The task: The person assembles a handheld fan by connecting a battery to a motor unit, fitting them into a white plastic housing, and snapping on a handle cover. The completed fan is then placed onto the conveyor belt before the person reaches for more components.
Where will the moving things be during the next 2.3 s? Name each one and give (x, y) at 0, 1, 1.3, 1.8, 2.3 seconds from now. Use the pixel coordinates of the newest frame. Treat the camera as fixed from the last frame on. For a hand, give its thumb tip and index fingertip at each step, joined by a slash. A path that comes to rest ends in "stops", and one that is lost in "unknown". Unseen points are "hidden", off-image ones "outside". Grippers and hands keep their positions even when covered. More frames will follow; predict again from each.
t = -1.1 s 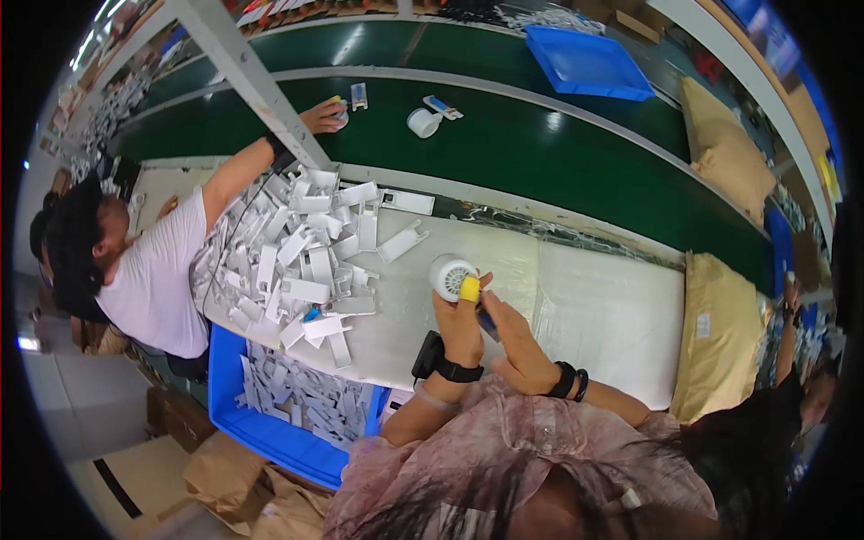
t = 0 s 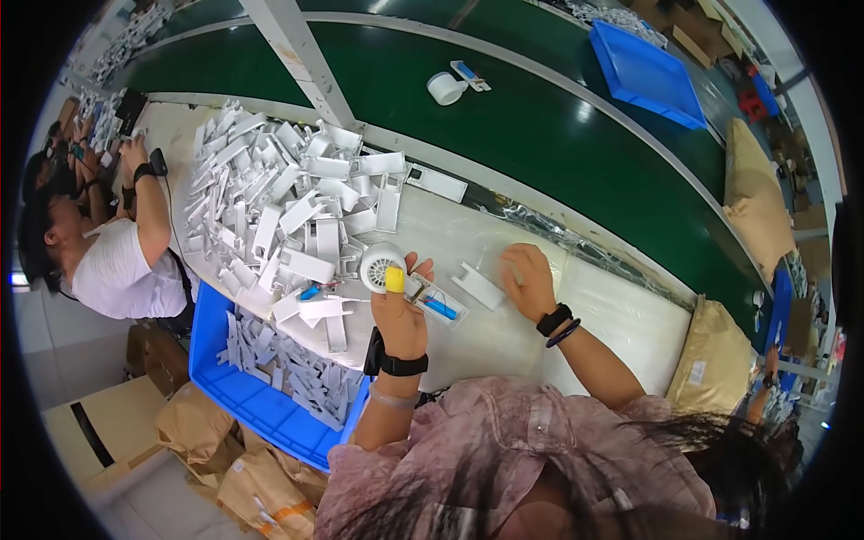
white handheld fan body with blue battery: (405, 282) (429, 293) (448, 291) (460, 296) (475, 292)
white plastic handle cover: (479, 286) (484, 309) (490, 318) (487, 321) (504, 328)
left hand: (392, 271)/(394, 255) (422, 283)/(421, 267) (445, 283)/(441, 265) (464, 289)/(452, 270) (480, 299)/(462, 266)
right hand: (500, 275)/(502, 259) (494, 324)/(495, 297) (492, 342)/(496, 317) (489, 347)/(493, 326) (499, 344)/(508, 313)

